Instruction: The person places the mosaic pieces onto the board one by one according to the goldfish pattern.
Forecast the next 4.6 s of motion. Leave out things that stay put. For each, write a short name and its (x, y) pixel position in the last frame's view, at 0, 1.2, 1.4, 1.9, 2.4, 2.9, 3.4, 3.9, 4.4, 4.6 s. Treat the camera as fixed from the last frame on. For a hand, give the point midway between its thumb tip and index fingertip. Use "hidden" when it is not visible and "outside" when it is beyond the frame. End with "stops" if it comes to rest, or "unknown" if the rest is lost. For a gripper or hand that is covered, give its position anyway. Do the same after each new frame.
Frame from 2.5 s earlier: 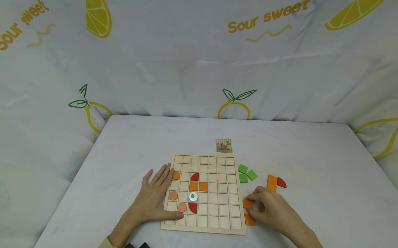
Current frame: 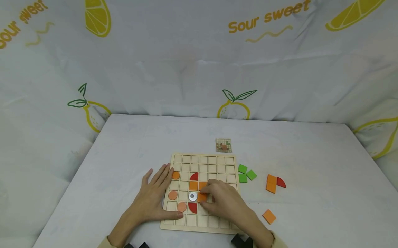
right hand: (205, 200) (207, 200) (208, 200) (221, 202) (235, 207) (247, 217) (253, 222) stops

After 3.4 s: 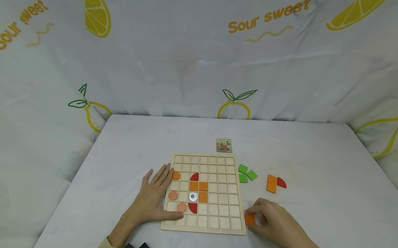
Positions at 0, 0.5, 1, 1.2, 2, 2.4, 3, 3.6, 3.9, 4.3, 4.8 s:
orange square tile: (250, 220) (250, 220) (250, 220) (251, 220) (236, 209) (225, 209) (210, 209) (203, 209) stops
right hand: (253, 223) (253, 224) (253, 225) (254, 225) (237, 213) (227, 213) (212, 212) (205, 212) stops

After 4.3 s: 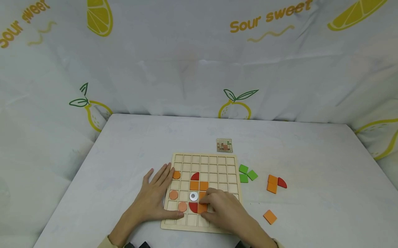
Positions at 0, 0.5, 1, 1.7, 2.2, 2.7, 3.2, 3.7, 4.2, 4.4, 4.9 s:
orange square tile: (270, 217) (270, 217) (270, 217) (270, 217) (270, 217) (270, 217) (270, 216) (267, 212) (255, 203) (250, 199) (235, 191)
right hand: (204, 211) (206, 212) (210, 212) (233, 211) (254, 213) (270, 218) (272, 220) (268, 215) (257, 205) (253, 202) (237, 194)

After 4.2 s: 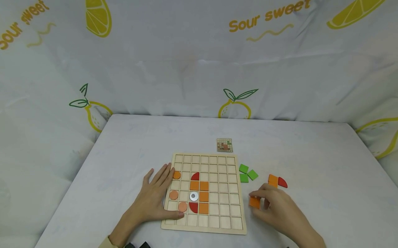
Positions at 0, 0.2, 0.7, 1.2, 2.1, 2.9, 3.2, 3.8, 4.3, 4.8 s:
orange square tile: (255, 203) (250, 199) (235, 191) (219, 189) (213, 186) stops
right hand: (257, 205) (253, 202) (237, 194) (221, 192) (215, 188) (220, 188) (232, 188) (263, 190) (275, 192) (270, 194)

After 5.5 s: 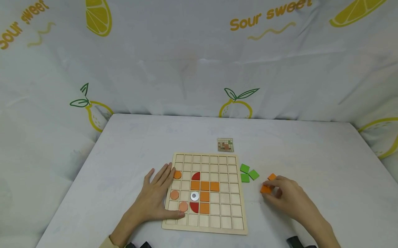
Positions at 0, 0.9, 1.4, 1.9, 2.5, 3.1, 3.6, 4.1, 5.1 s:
orange square tile: (266, 189) (247, 189) (230, 192) (220, 195) (215, 198) stops
right hand: (269, 194) (249, 193) (232, 195) (221, 197) (217, 200) (218, 199) (217, 199) (219, 198) (255, 186)

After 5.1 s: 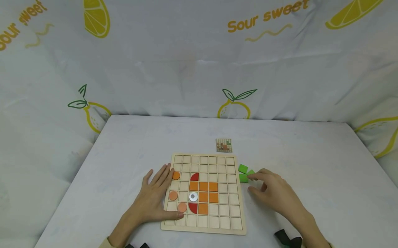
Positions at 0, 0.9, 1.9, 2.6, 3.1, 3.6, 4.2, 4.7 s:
orange square tile: hidden (272, 179) (266, 181) (246, 188) (229, 198) (218, 205) (214, 209) (213, 209)
right hand: (254, 186) (275, 181) (267, 184) (248, 190) (230, 200) (218, 207) (214, 212) (213, 213)

